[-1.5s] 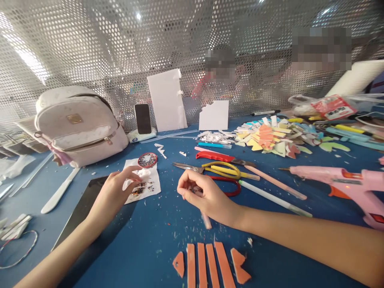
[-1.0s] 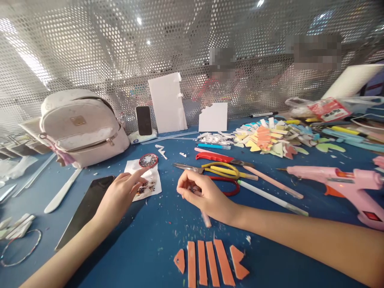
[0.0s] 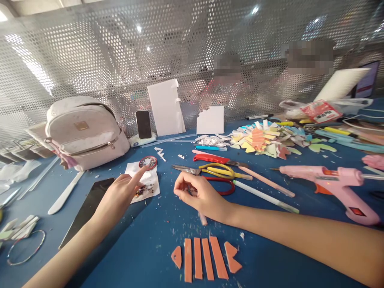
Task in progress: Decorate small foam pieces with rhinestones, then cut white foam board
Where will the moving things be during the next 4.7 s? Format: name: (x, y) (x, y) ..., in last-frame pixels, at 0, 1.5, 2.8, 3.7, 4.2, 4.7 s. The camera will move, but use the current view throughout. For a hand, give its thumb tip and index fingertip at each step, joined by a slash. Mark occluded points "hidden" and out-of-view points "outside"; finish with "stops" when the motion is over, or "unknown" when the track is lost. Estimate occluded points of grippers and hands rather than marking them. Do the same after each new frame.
thin clear beading string: (176, 193) (172, 211) (171, 212) (170, 213) stops
left hand: (137, 185)/(148, 168) (167, 204)/(166, 194) (169, 205)/(165, 195) (171, 204)/(162, 195) (165, 212)/(159, 201) (169, 210)/(159, 202)
right hand: (175, 191)/(177, 194) (175, 212)/(178, 212) (176, 213)/(178, 211) (176, 215)/(179, 212) (175, 217)/(178, 215) (176, 219)/(179, 216)

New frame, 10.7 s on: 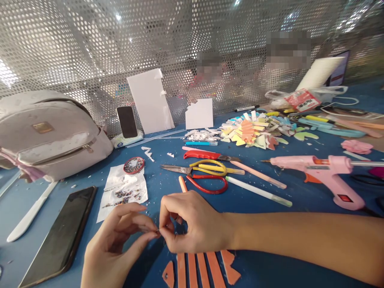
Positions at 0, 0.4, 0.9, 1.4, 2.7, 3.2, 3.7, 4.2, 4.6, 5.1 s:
thin clear beading string: (159, 230) (159, 232) (158, 235) (158, 234) (158, 233) (158, 233) (156, 232) (157, 237) (154, 217) (164, 170)
left hand: (154, 225)/(143, 211) (156, 226)/(137, 199) (155, 230)/(137, 202) (153, 232)/(132, 204) (155, 229)/(134, 206) (156, 230)/(135, 206) (154, 230)/(135, 208) (153, 233)/(139, 211) (144, 214)/(134, 199) (158, 156)/(159, 127)
right hand: (168, 231)/(168, 230) (166, 234)/(167, 230) (164, 241)/(165, 233) (163, 239)/(166, 231) (163, 240)/(166, 232) (161, 240)/(165, 232) (155, 238)/(163, 235) (156, 246)/(158, 227) (159, 207)/(157, 209) (167, 161)/(165, 162)

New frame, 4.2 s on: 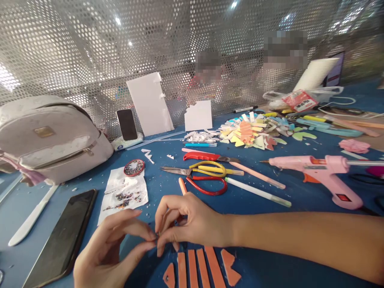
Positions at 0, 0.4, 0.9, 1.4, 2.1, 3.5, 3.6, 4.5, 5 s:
thin clear beading string: (157, 238) (154, 219) (163, 172) (165, 178) (169, 185) (169, 188) (169, 188) (165, 220) (164, 219)
left hand: (153, 235)/(139, 213) (144, 216)/(135, 201) (157, 158)/(158, 130) (152, 165)/(154, 139) (136, 187)/(138, 190) (134, 188)/(132, 192) (136, 189)/(132, 193) (149, 219)/(151, 220) (151, 220)/(153, 222)
right hand: (156, 248)/(158, 229) (158, 208)/(157, 211) (166, 163)/(164, 164) (158, 181)/(166, 178) (166, 183)/(171, 185) (166, 185)/(170, 187) (165, 185)/(171, 188) (171, 221)/(171, 220) (169, 220)/(171, 218)

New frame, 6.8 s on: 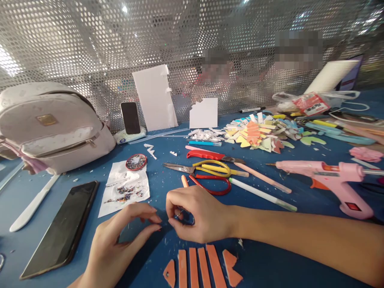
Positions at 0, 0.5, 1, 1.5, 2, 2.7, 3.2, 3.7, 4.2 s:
thin clear beading string: (168, 222) (168, 223) (165, 219) (177, 187) (177, 188) (171, 228) (169, 229) (168, 230) (169, 203)
left hand: (153, 223)/(154, 219) (154, 223)/(156, 220) (162, 221)/(162, 212) (178, 212)/(180, 213) (170, 205)/(171, 210) (156, 226)/(155, 219) (158, 228)/(156, 220) (164, 228)/(163, 224) (122, 180)/(123, 179)
right hand: (174, 222)/(175, 220) (174, 224)/(176, 221) (170, 220)/(172, 218) (176, 184)/(180, 188) (177, 187)/(181, 192) (177, 226)/(180, 226) (176, 227)/(179, 227) (173, 230)/(176, 231) (167, 205)/(173, 204)

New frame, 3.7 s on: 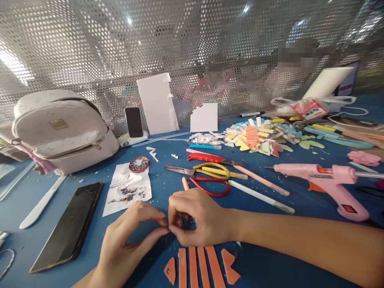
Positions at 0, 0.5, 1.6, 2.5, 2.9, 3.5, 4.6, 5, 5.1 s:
thin clear beading string: (169, 228) (170, 202) (169, 204) (166, 214) (165, 217) stops
left hand: (165, 226)/(165, 222) (125, 181)/(127, 180) (111, 183)/(115, 185) (155, 215)/(154, 216) (156, 217)/(156, 216) (157, 218)/(157, 212) (157, 218)/(158, 212) (156, 219)/(160, 217) (155, 220)/(160, 219)
right hand: (173, 228)/(176, 229) (168, 204)/(174, 204) (167, 207)/(173, 205) (171, 213)/(174, 214) (170, 218)/(174, 218) stops

